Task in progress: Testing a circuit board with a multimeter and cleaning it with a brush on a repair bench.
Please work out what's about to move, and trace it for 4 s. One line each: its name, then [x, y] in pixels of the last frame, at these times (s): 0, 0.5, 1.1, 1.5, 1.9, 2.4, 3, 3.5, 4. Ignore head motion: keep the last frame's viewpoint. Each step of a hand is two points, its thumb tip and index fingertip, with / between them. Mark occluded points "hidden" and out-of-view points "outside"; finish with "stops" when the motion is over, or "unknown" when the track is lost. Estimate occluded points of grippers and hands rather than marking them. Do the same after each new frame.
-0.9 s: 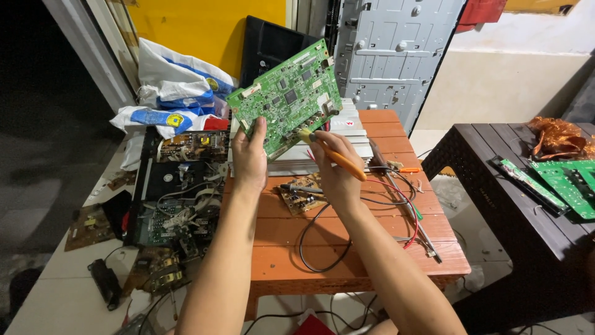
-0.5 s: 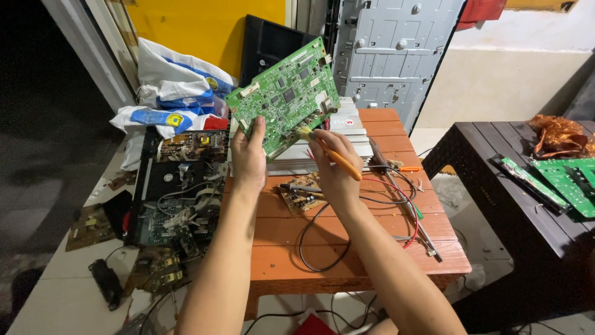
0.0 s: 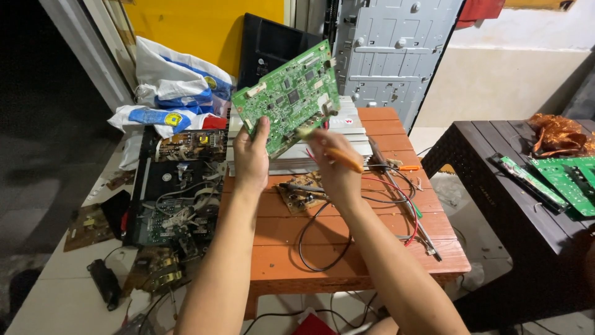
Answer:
orange-handled paintbrush: [331, 152] [311, 160] [300, 172] [371, 141] [362, 147] [364, 145] [364, 144] [357, 143] [353, 143]
left hand: [265, 116]/[268, 134] [266, 118]/[267, 138] [259, 120]/[262, 128] [257, 113]/[257, 119] [255, 116]/[256, 118] [256, 118]/[256, 121] [257, 115]/[259, 122] [258, 116]/[258, 123] [264, 115]/[265, 124]
right hand: [308, 145]/[311, 135] [289, 163]/[288, 151] [282, 171]/[277, 161] [358, 125]/[363, 111] [349, 131]/[347, 122] [350, 130]/[348, 121] [348, 128]/[346, 121] [337, 132]/[337, 122] [337, 130]/[337, 115]

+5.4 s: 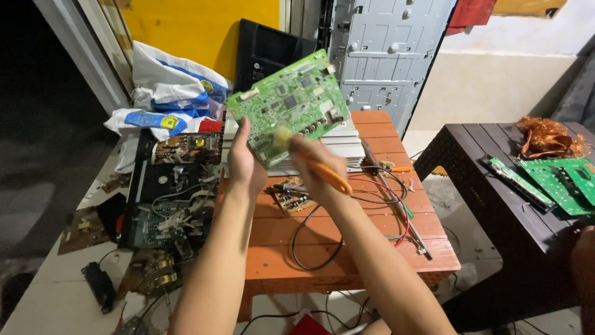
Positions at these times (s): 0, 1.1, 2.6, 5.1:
green circuit board with chips and ports: [288, 106] [192, 130] [227, 113] [281, 122]
orange-handled paintbrush: [313, 164] [280, 159] [338, 194] [338, 194]
left hand: [244, 106]/[247, 111] [222, 126]/[252, 118] [220, 115]/[241, 127] [240, 125]/[261, 124]
right hand: [291, 160]/[289, 145] [262, 160]/[262, 151] [335, 160]/[334, 154] [453, 309]/[464, 291]

